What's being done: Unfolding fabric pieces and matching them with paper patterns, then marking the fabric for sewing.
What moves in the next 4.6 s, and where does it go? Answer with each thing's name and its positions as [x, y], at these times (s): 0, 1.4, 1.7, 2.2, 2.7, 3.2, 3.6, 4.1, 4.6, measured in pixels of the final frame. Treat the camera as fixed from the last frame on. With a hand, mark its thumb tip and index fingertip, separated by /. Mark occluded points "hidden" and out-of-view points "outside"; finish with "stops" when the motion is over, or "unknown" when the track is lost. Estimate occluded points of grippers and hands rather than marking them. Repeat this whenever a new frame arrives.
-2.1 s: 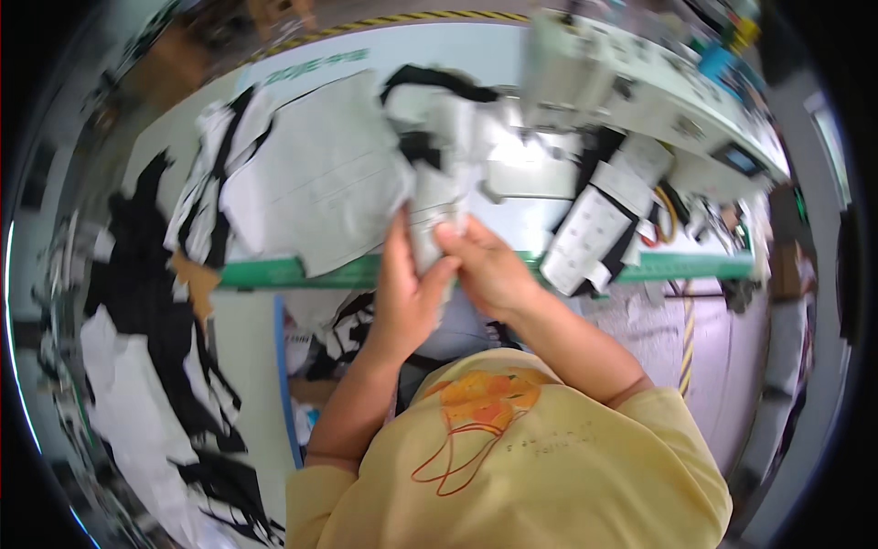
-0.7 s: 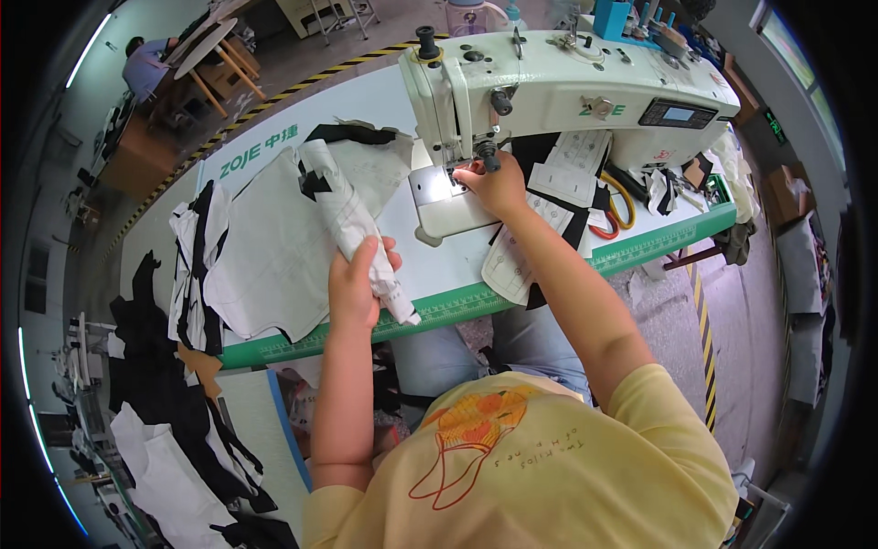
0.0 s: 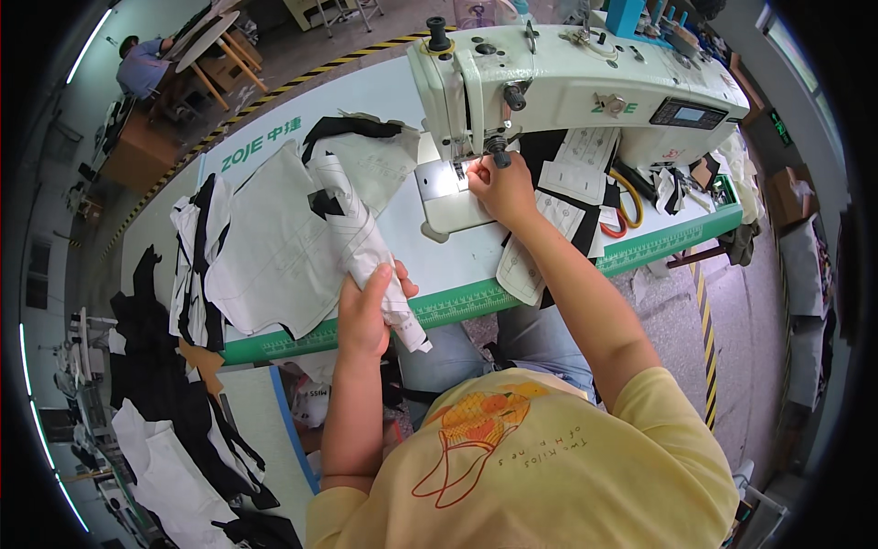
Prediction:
rolled bundle of white paper and black fabric: [366, 251] [449, 315] [444, 262] [348, 246] [394, 290] [355, 269] [322, 237] [343, 250] [318, 264]
left hand: [383, 265]/[390, 257] [430, 310]/[444, 290] [423, 309]/[412, 253] [337, 282]/[326, 242] [361, 333]/[346, 282] [339, 285]/[343, 256] [316, 277]/[306, 239] [325, 279]/[316, 246] [315, 284]/[305, 264]
right hand: [473, 176]/[476, 175] [496, 303]/[501, 299] [476, 324]/[468, 324] [462, 334]/[454, 320] [438, 255]/[430, 249] [454, 310]/[436, 304] [435, 351]/[421, 349] [429, 360]/[403, 360] [422, 354]/[400, 359]

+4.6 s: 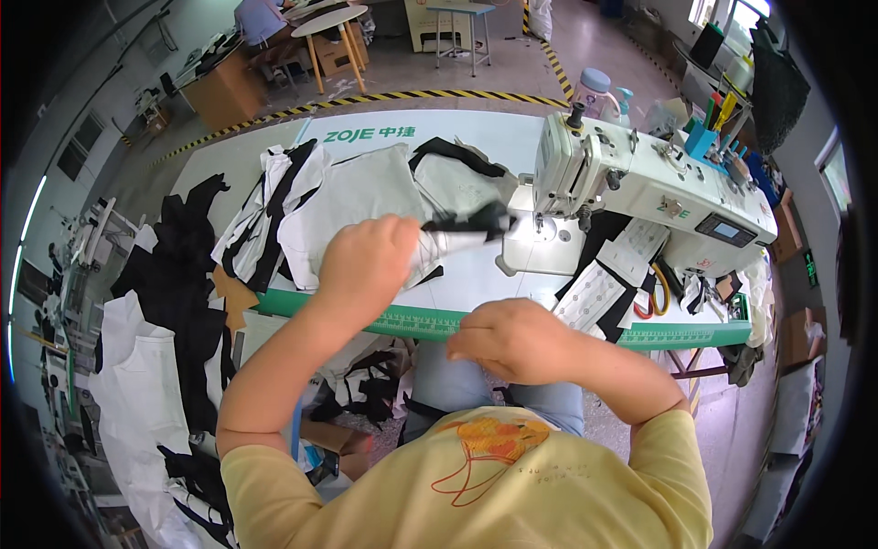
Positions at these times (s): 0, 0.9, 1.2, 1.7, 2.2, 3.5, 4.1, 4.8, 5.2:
rolled bundle of white paper and black fabric: [423, 244] [421, 300] [432, 224] [483, 250] [485, 278] [435, 265] [481, 362] [425, 229] [419, 246]
left hand: [412, 260]/[412, 240] [388, 297]/[405, 271] [422, 266]/[418, 237] [444, 278]/[463, 244] [441, 313]/[442, 279] [403, 307]/[414, 279] [423, 341]/[450, 315] [419, 274]/[420, 249] [418, 267]/[438, 251]
right hand: [480, 347]/[463, 344] [512, 280]/[494, 278] [481, 292]/[479, 292] [503, 328]/[495, 321] [488, 351]/[477, 347] [506, 316]/[493, 315] [498, 293]/[497, 295] [480, 304]/[468, 301] [503, 295]/[482, 295]

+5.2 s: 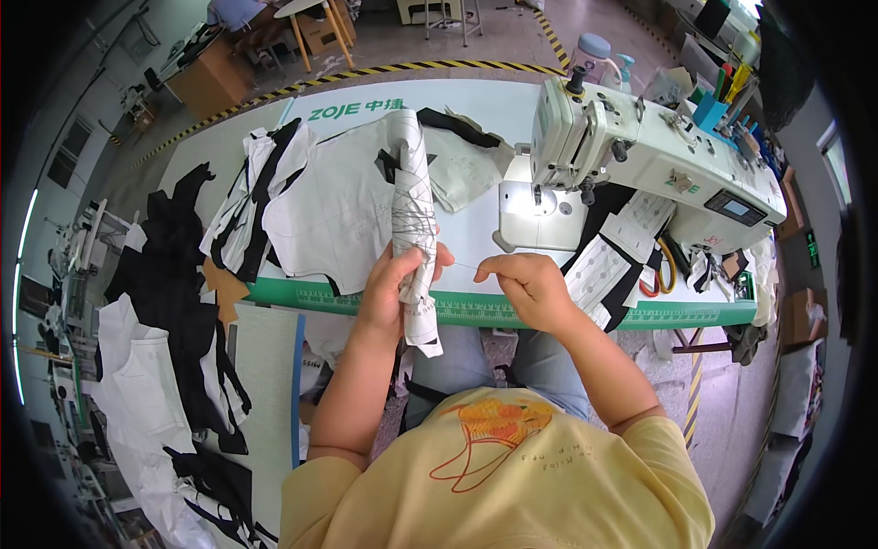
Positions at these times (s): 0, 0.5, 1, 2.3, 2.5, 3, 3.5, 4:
rolled bundle of white paper and black fabric: [413, 226] [378, 250] [439, 265] [245, 385] stops
left hand: [413, 249]/[434, 230] [392, 267]/[397, 255] [453, 309]/[407, 251] [287, 306]/[260, 287] [376, 280]/[360, 248] [475, 198]/[467, 171] [446, 187]/[444, 164] [587, 269]/[573, 243]
right hand: [504, 276]/[482, 276] [542, 270]/[531, 273] [435, 276]/[437, 264] [463, 277]/[458, 269] [457, 284]/[452, 276] [498, 285]/[497, 274] [589, 303]/[594, 290] [612, 305]/[635, 286]

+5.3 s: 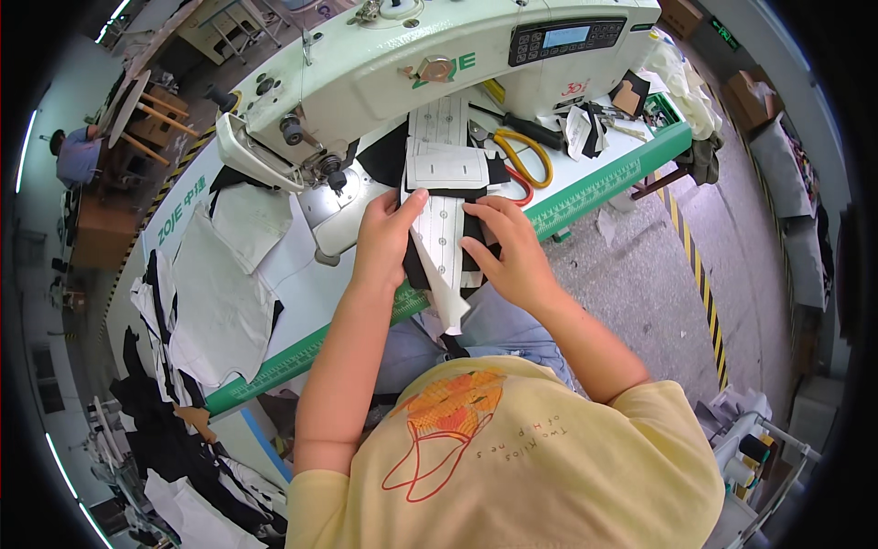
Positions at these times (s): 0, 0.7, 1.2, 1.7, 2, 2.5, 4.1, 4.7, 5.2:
stack of narrow paper patterns and black fabric: [442, 209] [435, 218] [427, 222] [463, 267] [400, 386] [332, 391] [246, 426] [238, 468] [238, 468]
bodice paper pattern with black fabric: [251, 217] [251, 217] [251, 217] [251, 217] [251, 217] [251, 217] [251, 217] [251, 217] [248, 185]
left hand: [422, 191]/[407, 193] [430, 215]/[419, 196] [406, 182]/[427, 184] [436, 321]/[449, 285] [364, 383]/[381, 362] [300, 386]/[296, 370] [247, 435]/[232, 434] [224, 430]/[200, 431] [270, 309]/[251, 285]
right hand: [469, 243]/[472, 207] [470, 197]/[468, 161] [442, 247]/[438, 213] [467, 264]/[477, 207] [431, 357]/[379, 310] [337, 326]/[318, 322] [228, 353]/[228, 405] [280, 255]/[240, 239] [277, 196]/[280, 185]

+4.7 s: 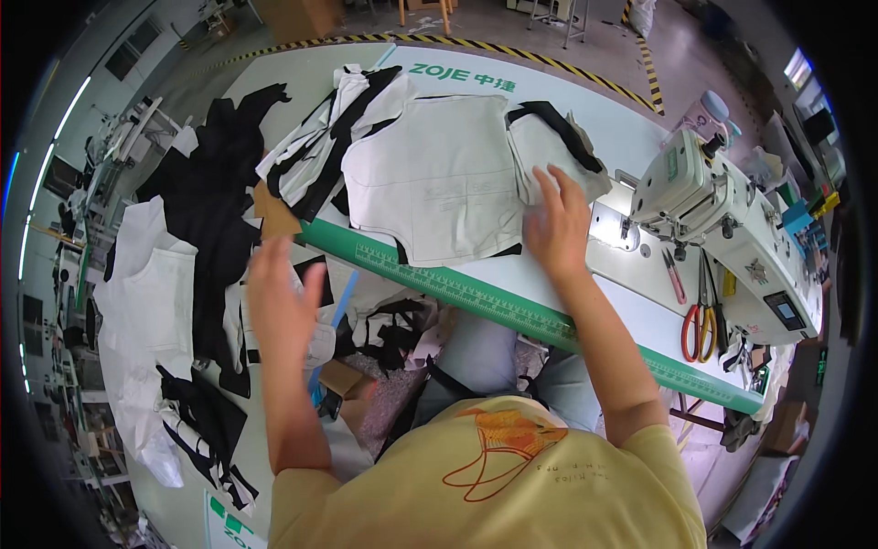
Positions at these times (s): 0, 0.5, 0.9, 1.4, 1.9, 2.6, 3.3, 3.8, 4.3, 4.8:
wide paper pattern with black fabric: [436, 178] [431, 167] [445, 147] [356, 41] [284, 107] [278, 112] stops
bodice paper pattern with black fabric: [556, 151] [564, 144] [573, 135] [568, 140] [531, 157] [509, 223] [540, 235] [547, 271] [517, 251] [527, 257]
left hand: [321, 269]/[291, 240] [474, 232]/[484, 200] [418, 208]/[421, 172] [263, 79]/[244, 67] [270, 128]/[248, 126] [492, 240]/[498, 221] [470, 289]/[491, 276] [502, 379]/[518, 360] [488, 180]/[489, 157] [508, 179]/[501, 172]
right hand: [540, 215]/[541, 172] [571, 176]/[574, 171] [590, 171]/[583, 173] [579, 187]/[578, 175] [545, 206]/[536, 174] [531, 250]/[550, 213] [537, 283]/[565, 235] [560, 320]/[553, 303] stops

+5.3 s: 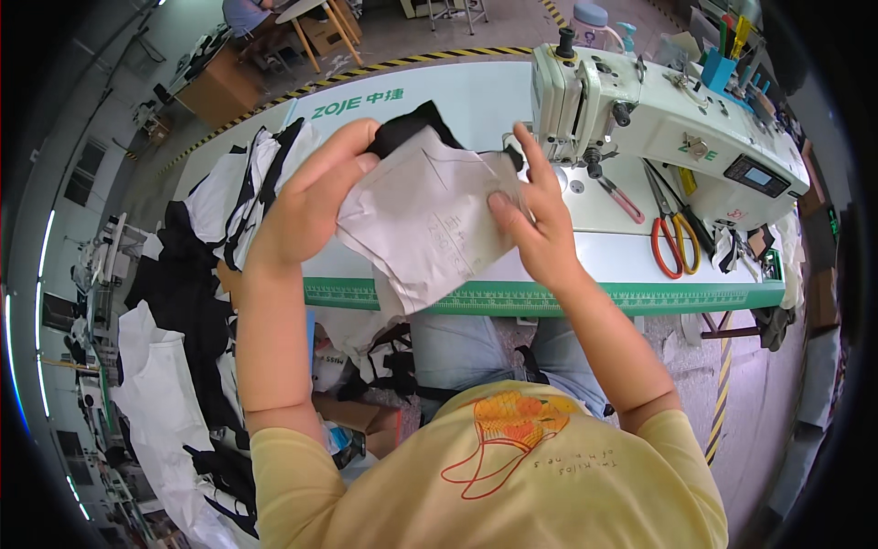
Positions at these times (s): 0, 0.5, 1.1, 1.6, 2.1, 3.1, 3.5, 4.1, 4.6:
bodice paper pattern with black fabric: [428, 209] [372, 147] [407, 213] [415, 201] [422, 179] [438, 188] [429, 192] stops
left hand: [353, 161]/[376, 130] [225, 59]/outside [316, 178]/[291, 149] [375, 236]/[380, 233] [358, 188]/[366, 204] [385, 214]/[375, 201] [378, 219]/[362, 201] [376, 238]/[376, 225] [382, 242]/[374, 229]
right hand: [494, 204]/[491, 198] [435, 62]/[454, 36] [474, 198]/[459, 190] [478, 220]/[472, 198] [488, 227]/[470, 202] [487, 164]/[481, 153] [463, 182]/[483, 189] [488, 190]/[491, 140] [490, 195]/[489, 147]

